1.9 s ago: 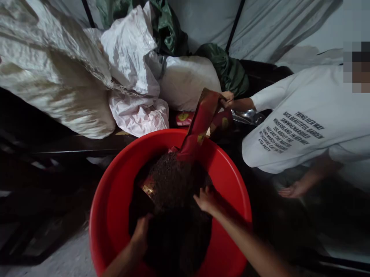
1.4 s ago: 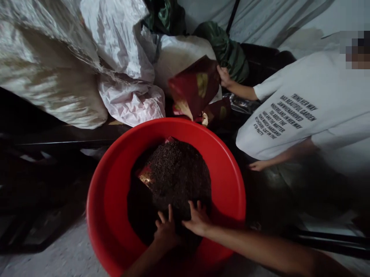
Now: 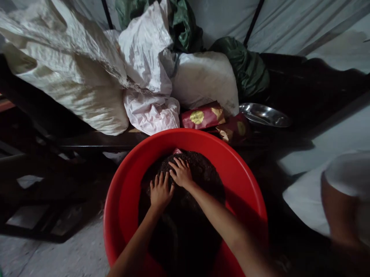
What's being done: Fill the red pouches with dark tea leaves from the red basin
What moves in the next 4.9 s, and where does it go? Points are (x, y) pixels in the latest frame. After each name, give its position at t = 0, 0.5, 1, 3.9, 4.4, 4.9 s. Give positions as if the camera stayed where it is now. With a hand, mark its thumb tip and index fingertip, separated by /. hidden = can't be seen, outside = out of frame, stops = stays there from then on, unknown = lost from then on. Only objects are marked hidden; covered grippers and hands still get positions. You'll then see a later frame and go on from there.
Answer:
left hand: (172, 185)/(168, 173) (153, 178)/(154, 173) (162, 178)/(164, 172) (148, 215)/(152, 203) (163, 226)/(158, 220) (166, 224)/(159, 221)
right hand: (170, 170)/(168, 162) (181, 166)/(182, 159) (184, 180)/(182, 171) (185, 207)/(176, 204) (206, 202)/(206, 197) unknown

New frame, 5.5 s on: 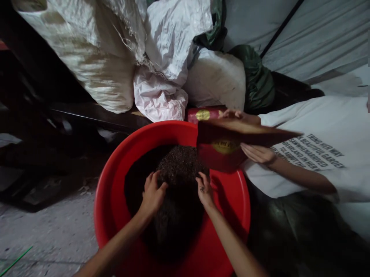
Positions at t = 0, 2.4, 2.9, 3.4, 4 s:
left hand: (164, 185)/(161, 173) (171, 198)/(165, 181) stops
right hand: (196, 178)/(196, 174) (178, 187)/(182, 181) stops

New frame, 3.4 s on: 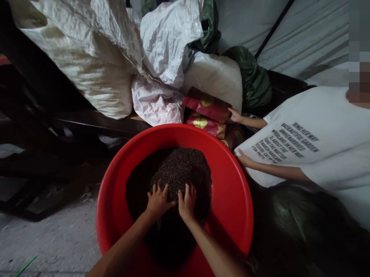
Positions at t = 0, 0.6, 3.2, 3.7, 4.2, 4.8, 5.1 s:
red paper pouch with gold emblem: (232, 136) (232, 136) (232, 136) (207, 101) (183, 181) (172, 176) (162, 179)
right hand: (180, 190)/(184, 184) (180, 190)/(184, 184) (224, 122)/(224, 115) (223, 93)/(219, 93) (221, 196)/(224, 180) (199, 180)/(195, 164) (178, 190)/(176, 171)

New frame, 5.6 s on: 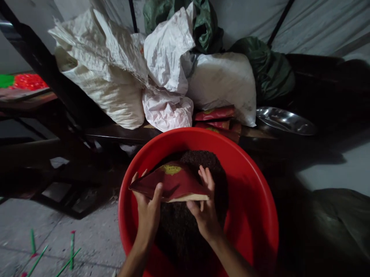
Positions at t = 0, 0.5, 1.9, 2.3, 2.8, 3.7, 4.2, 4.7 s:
red paper pouch with gold emblem: (171, 183) (174, 174) (173, 163) (177, 156) (182, 160) (180, 155) (182, 154) (180, 162)
left hand: (159, 180)/(140, 170) (161, 198)/(166, 193) (163, 178)/(174, 169) (159, 174)/(168, 154) (162, 169)/(172, 150) (161, 168)/(166, 143) (162, 172)/(171, 151) (158, 173)/(171, 158)
right hand: (190, 196)/(206, 169) (193, 186)/(189, 169) (175, 183)/(174, 170) (178, 166)/(168, 160) (203, 177)/(200, 172) (178, 209)/(175, 200) (175, 159)/(168, 147) (182, 177)/(177, 180)

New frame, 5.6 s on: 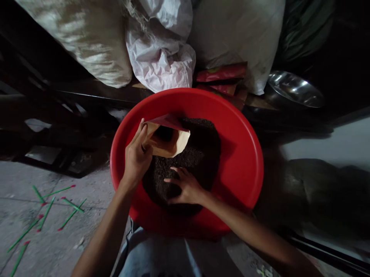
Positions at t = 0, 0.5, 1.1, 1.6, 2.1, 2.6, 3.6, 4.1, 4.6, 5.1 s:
red paper pouch with gold emblem: (166, 136) (174, 131) (172, 126) (177, 131) (182, 130) (181, 131) (160, 122) (175, 124) (172, 115) (171, 115)
left hand: (147, 146)/(151, 121) (154, 140)/(161, 116) (158, 139)/(163, 110) (159, 140)/(166, 117) (165, 136)/(171, 115) (159, 139)/(176, 114) (143, 128)/(148, 95) (157, 133)/(164, 102) (159, 130)/(168, 100) (154, 123)/(156, 93)
right hand: (168, 199)/(164, 178) (171, 192)/(167, 179) (182, 120)/(174, 117) (203, 144)/(204, 138) (178, 167)/(183, 151) (187, 159)/(183, 147) (177, 140)/(182, 131) (171, 179)/(170, 167) (175, 123)/(171, 106) (202, 124)/(200, 122)

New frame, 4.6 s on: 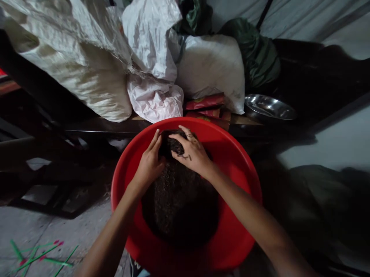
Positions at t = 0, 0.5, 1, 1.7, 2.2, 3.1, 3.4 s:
red paper pouch with gold emblem: (170, 144) (169, 144) (163, 148) (174, 150) (171, 148) (172, 149) (173, 151)
left hand: (160, 158)/(166, 132) (155, 152)/(156, 128) (151, 154)/(149, 131) (162, 162)/(167, 135) (158, 157)/(161, 132) (160, 157)/(161, 133) (159, 160)/(163, 135)
right hand: (173, 150)/(168, 138) (198, 146)/(196, 144) (179, 164)/(180, 154) (185, 155)/(184, 149) (209, 143)/(207, 142) (178, 250)/(169, 203) (178, 234)/(170, 214)

